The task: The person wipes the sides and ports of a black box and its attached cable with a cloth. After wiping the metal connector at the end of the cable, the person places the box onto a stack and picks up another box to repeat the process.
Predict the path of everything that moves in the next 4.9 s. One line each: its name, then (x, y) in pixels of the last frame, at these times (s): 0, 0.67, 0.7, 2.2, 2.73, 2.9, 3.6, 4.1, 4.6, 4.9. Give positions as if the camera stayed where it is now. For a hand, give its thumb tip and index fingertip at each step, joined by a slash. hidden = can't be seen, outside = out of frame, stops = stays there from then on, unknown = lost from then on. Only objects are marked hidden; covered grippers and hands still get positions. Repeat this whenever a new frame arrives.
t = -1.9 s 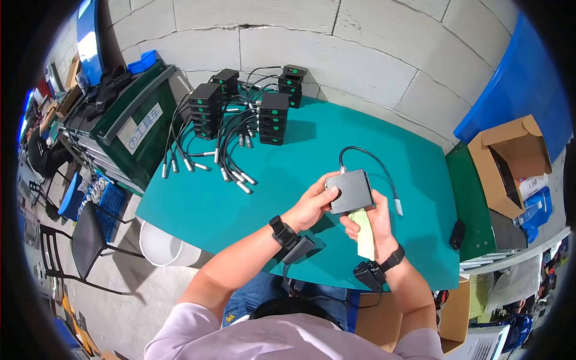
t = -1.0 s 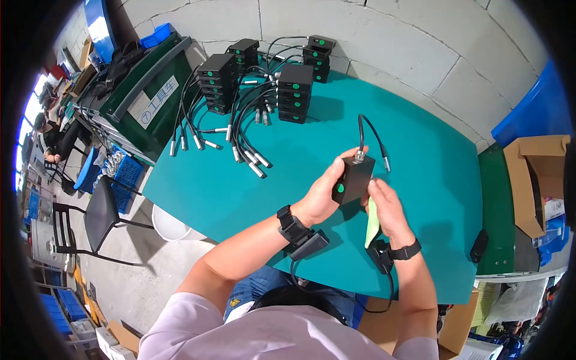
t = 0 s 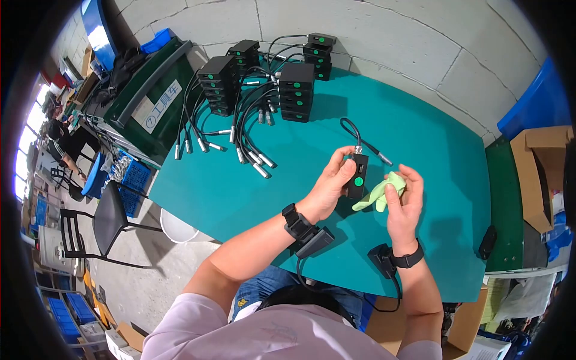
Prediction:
black box with attached cable: (356, 176) (361, 181) (361, 181) (363, 185) (363, 185) (363, 187) (365, 188) (360, 183) (366, 188) (367, 188)
light green cloth: (383, 192) (386, 193) (386, 194) (385, 196) (386, 193) (384, 193) (386, 195) (376, 201) (387, 197) (387, 197)
left hand: (349, 157)/(357, 152) (360, 165)/(362, 158) (361, 165)/(362, 158) (364, 168)/(364, 160) (367, 171)/(365, 161) (371, 177)/(367, 162) (372, 175)/(369, 163) (367, 172)/(365, 161) (372, 177)/(370, 164) (372, 177)/(370, 165)
right hand: (389, 185)/(395, 170) (389, 188)/(396, 173) (390, 188)/(396, 173) (389, 188)/(392, 175) (388, 187)/(393, 175) (380, 189)/(385, 177) (383, 188)/(386, 181) (371, 198)/(373, 191) (382, 190)/(385, 182) (381, 192)/(384, 184)

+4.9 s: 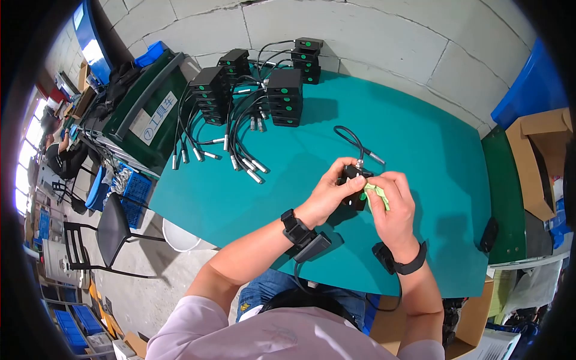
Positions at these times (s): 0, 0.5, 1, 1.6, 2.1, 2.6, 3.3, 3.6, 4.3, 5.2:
black box with attached cable: (357, 188) (356, 186) (346, 171) (351, 169) (358, 173) (361, 178) stops
light green cloth: (377, 195) (386, 190) (372, 205) (377, 198) (383, 195) (385, 194) (385, 193) (384, 192) (381, 191) (364, 198)
left hand: (361, 177)/(360, 164) (353, 169)/(357, 161) (329, 152)/(353, 157) (326, 149)/(358, 149) (333, 154)/(351, 153) (333, 154)/(353, 166) (332, 151)/(352, 165) (331, 151)/(352, 165) (339, 159)/(353, 165) (341, 158)/(349, 164)
right hand: (371, 190)/(373, 183) (387, 182)/(390, 172) (368, 199)/(371, 189) (380, 193)/(385, 181) (389, 189)/(395, 177) stops

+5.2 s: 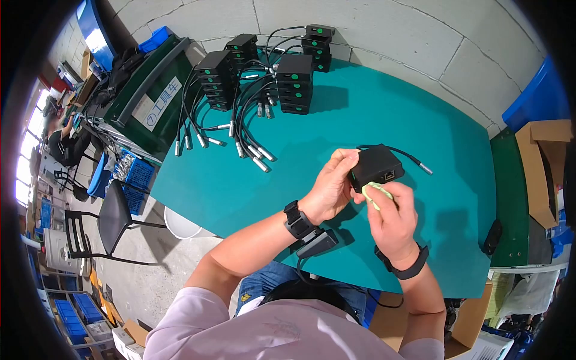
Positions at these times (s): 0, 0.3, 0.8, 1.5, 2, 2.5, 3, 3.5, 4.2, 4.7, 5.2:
black box with attached cable: (375, 167) (374, 167) (370, 166) (373, 167) (373, 166) (365, 166) (364, 166) (368, 168) (379, 183) (375, 172) (376, 168)
light green cloth: (375, 193) (402, 196) (408, 193) (397, 186) (396, 188) (397, 194) (392, 202) (391, 206) (412, 190) (383, 172) (366, 191)
left hand: (353, 149)/(360, 156) (349, 149)/(362, 155) (347, 146)/(360, 154) (352, 151)/(356, 154) (353, 151)/(357, 154) (354, 152)/(361, 143) (352, 159)/(356, 129) (356, 168)/(362, 135) (354, 158)/(382, 150) (354, 153)/(376, 143) (353, 151)/(376, 142)
right hand: (376, 195)/(375, 185) (396, 190)/(408, 181) (409, 188)/(417, 176) (391, 188)/(395, 177) (392, 189)/(396, 178) (400, 188)/(403, 177) (389, 199)/(395, 189) (385, 202)/(393, 192) (415, 184)/(420, 171) (380, 194)/(373, 176) (364, 208)/(353, 198)

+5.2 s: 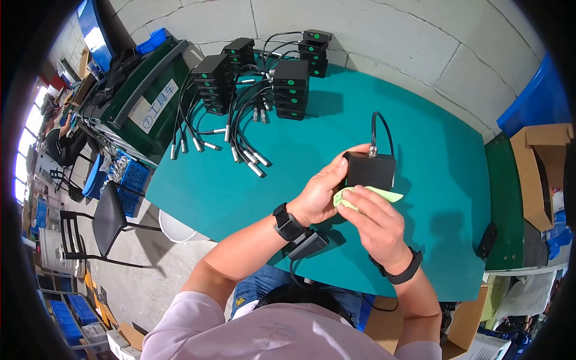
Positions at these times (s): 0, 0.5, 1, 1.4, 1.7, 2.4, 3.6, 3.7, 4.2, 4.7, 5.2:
black box with attached cable: (370, 174) (371, 184) (364, 190) (363, 194) (363, 192) (366, 194) (360, 190) (357, 188) (363, 183) (367, 181) (369, 177)
light green cloth: (360, 196) (407, 190) (397, 203) (400, 205) (401, 204) (400, 205) (381, 180) (379, 175) (391, 179) (410, 179) (396, 198)
left hand: (347, 157)/(370, 148) (365, 205)/(377, 169) (363, 204)/(384, 176) (361, 207)/(383, 183) (364, 207)/(383, 184) (363, 209)/(384, 184) (368, 203)/(379, 175) (365, 201)/(377, 175) (367, 199)/(378, 169) (367, 192)/(373, 165) (359, 172)/(360, 146)
right hand: (357, 213)/(347, 204) (415, 194)/(415, 180) (380, 194)/(385, 175) (381, 200)/(383, 185) (381, 199)/(384, 184) (389, 194)/(390, 187) (376, 198)/(375, 185) (374, 197)/(370, 182) (395, 187)/(395, 175) (410, 180)/(418, 161) (400, 183)/(390, 168)

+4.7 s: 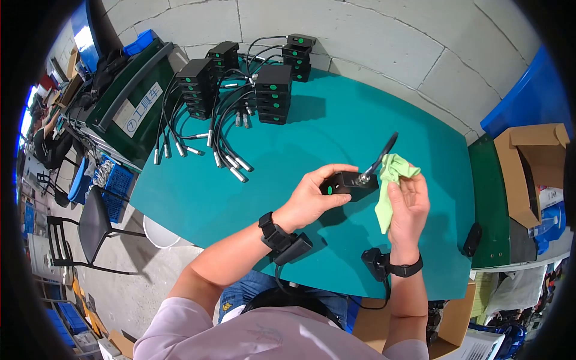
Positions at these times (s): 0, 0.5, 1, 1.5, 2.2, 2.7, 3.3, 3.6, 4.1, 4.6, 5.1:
black box with attached cable: (349, 184) (351, 182) (336, 193) (350, 185) (335, 181) (341, 178) (344, 184) (346, 184) (350, 186) (349, 184) (318, 160)
light green cloth: (392, 182) (378, 201) (365, 202) (321, 198) (350, 182) (379, 181) (376, 182) (375, 182) (379, 187) (409, 199) (436, 190)
left hand: (349, 196)/(355, 169) (341, 176)/(342, 150) (344, 182)/(346, 159) (324, 160)/(361, 174) (310, 152)/(350, 161) (354, 204)/(343, 151) (356, 214)/(347, 160) (356, 215)/(349, 161) (355, 216)/(350, 162) (351, 212)/(350, 163) (323, 177)/(309, 138)
right hand: (392, 183)/(400, 164) (382, 186)/(372, 172) (362, 198)/(365, 177) (343, 211)/(329, 191) (367, 197)/(354, 177) (388, 183)/(382, 166) (369, 193)/(375, 165) (367, 195)/(372, 171) (365, 199)/(371, 176) (405, 189)/(404, 183) (443, 175)/(435, 171)

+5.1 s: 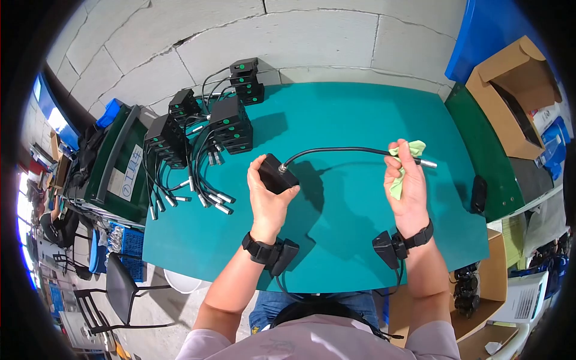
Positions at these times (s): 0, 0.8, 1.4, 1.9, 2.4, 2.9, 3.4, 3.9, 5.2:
black box with attached cable: (277, 175) (249, 169) (251, 167) (266, 164) (267, 160) (238, 188) stops
light green cloth: (406, 162) (389, 180) (388, 197) (372, 181) (336, 197) (323, 206) (356, 198) stops
left hand: (294, 188)/(267, 157) (278, 177)/(228, 157) (277, 178)/(230, 155) (274, 180)/(243, 150) (323, 208)/(318, 192) (326, 206)/(325, 196) (321, 203)/(330, 194) (330, 208)/(333, 204) (328, 207)/(328, 200)
right hand: (407, 144)/(399, 143) (387, 168)/(391, 158) (387, 194)/(380, 184) (359, 175)/(363, 167) (323, 198)/(327, 192) (315, 217)/(320, 212) (341, 191)/(333, 181) (335, 193)/(334, 184) (333, 193)/(337, 186)

